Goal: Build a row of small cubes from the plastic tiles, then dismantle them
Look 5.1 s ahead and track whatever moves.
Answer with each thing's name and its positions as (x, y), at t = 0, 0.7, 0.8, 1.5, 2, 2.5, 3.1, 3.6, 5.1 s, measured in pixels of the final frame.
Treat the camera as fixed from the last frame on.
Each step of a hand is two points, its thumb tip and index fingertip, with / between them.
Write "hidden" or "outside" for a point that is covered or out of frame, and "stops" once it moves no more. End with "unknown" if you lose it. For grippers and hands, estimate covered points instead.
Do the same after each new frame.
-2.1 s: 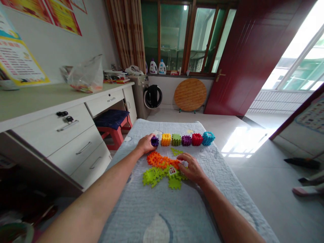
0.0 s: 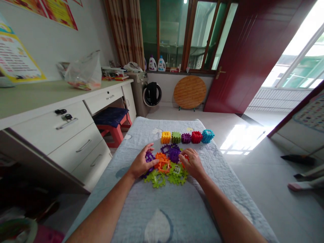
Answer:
pile of loose plastic tiles: (164, 169) (164, 168) (163, 169) (161, 167) (159, 167) (160, 166) (164, 168) (163, 167) (165, 177)
left hand: (158, 160)/(154, 145) (159, 161)/(160, 154) (156, 158)/(156, 151) (147, 149)/(144, 146) (148, 149)/(147, 145) (153, 154)/(154, 148) (149, 152)/(149, 150) (153, 162)/(158, 154) unknown
right hand: (180, 155)/(180, 157) (176, 167)/(168, 160) (176, 165)/(171, 164) (175, 161)/(169, 156) (179, 160)/(174, 156) (172, 169)/(169, 157) (181, 156)/(179, 149) (175, 167)/(170, 161) (183, 157)/(180, 151)

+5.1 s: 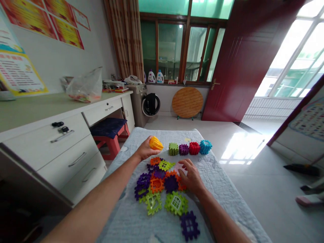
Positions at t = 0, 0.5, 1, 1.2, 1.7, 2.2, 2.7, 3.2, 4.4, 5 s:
yellow tile cube: hidden (162, 174) (156, 175) (157, 179) (153, 173) (150, 173) (150, 179) (151, 181) hidden hidden
right hand: (180, 171)/(177, 164) (170, 183)/(167, 169) (169, 185)/(165, 168) (163, 188)/(163, 170) (177, 180)/(173, 167) (168, 186)/(167, 169) (173, 176)/(170, 173) (169, 181)/(168, 175) (175, 169)/(172, 169) (175, 176)/(170, 171)

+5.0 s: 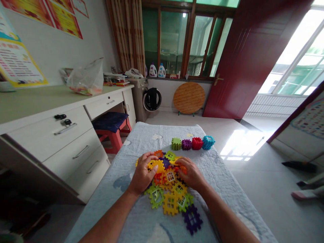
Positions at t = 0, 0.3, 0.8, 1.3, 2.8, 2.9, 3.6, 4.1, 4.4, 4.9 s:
green tile cube: (176, 144) (176, 144) (177, 143) (173, 142) (157, 165) (157, 166) (170, 166) hidden hidden hidden
magenta-purple tile cube: (186, 144) (186, 144) (186, 144) (186, 144) (186, 144) (186, 144) (184, 144) (180, 146) (167, 156) (164, 166)
left hand: (156, 165)/(157, 161) (162, 157)/(163, 147) (177, 151)/(178, 137) (177, 151)/(176, 138) (150, 161)/(151, 152) (148, 159)/(151, 152) (156, 165)/(144, 147) (161, 175)/(158, 162) (152, 163)/(151, 153) (154, 167)/(156, 158)
right hand: (179, 170)/(174, 165) (187, 161)/(183, 159) (193, 157)/(190, 156) (189, 158)/(188, 154) (174, 177)/(169, 163) (176, 177)/(169, 169) (188, 150)/(180, 139) (182, 153)/(178, 146) (168, 162)/(164, 150) (163, 164)/(163, 149)

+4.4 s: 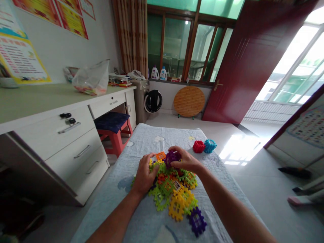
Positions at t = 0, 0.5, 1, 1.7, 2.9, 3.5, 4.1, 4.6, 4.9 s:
magenta-purple tile cube: (173, 159) (169, 168) (168, 184) hidden hidden hidden hidden hidden hidden
red tile cube: (198, 146) (198, 146) (198, 146) (197, 146) (175, 180) (172, 175) (175, 179) stops
left hand: (158, 165)/(156, 155) (159, 169)/(161, 160) (168, 178)/(166, 163) (164, 172)/(165, 163) (163, 170)/(161, 154) (160, 165)/(160, 157) (159, 165)/(159, 158) (158, 164)/(159, 157) (156, 164)/(158, 156)
right hand: (173, 165)/(170, 152) (169, 166)/(169, 151) (185, 158)/(183, 148) (195, 148)/(192, 147) (175, 158)/(172, 152) (176, 169)/(169, 154) (209, 152)/(201, 143) (202, 147)/(202, 147) (201, 147)/(201, 148)

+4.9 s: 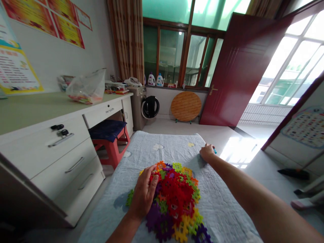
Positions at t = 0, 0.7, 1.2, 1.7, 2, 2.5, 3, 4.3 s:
light blue tile cube: (212, 152) (178, 174) (167, 187) (169, 185) (173, 179) (170, 183) (172, 184) hidden
left hand: (156, 177)/(157, 167) (171, 201)/(162, 167) (161, 181)/(159, 168) (169, 194)/(159, 166) (169, 198)/(166, 169) (158, 179)/(160, 172) (168, 199)/(161, 171) (156, 184)/(149, 166)
right hand: (201, 153)/(201, 154) (176, 180)/(172, 162) (180, 173)/(176, 168) (176, 198)/(173, 171) (181, 180)/(177, 171) (187, 177)/(181, 175) (185, 171)/(186, 169) (193, 166)/(190, 159)

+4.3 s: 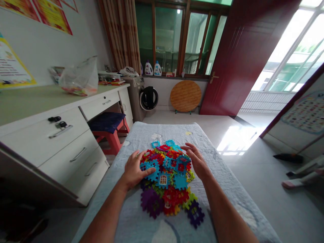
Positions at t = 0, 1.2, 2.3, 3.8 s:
pile of loose plastic tiles: (167, 178) (168, 180) (167, 180) (166, 170)
left hand: (153, 168)/(146, 153) (158, 160)/(153, 150) (155, 223)/(155, 177) (167, 151)/(165, 146)
right hand: (187, 151)/(185, 145) (177, 158)/(177, 149) (198, 226)/(189, 177) (176, 154)/(174, 151)

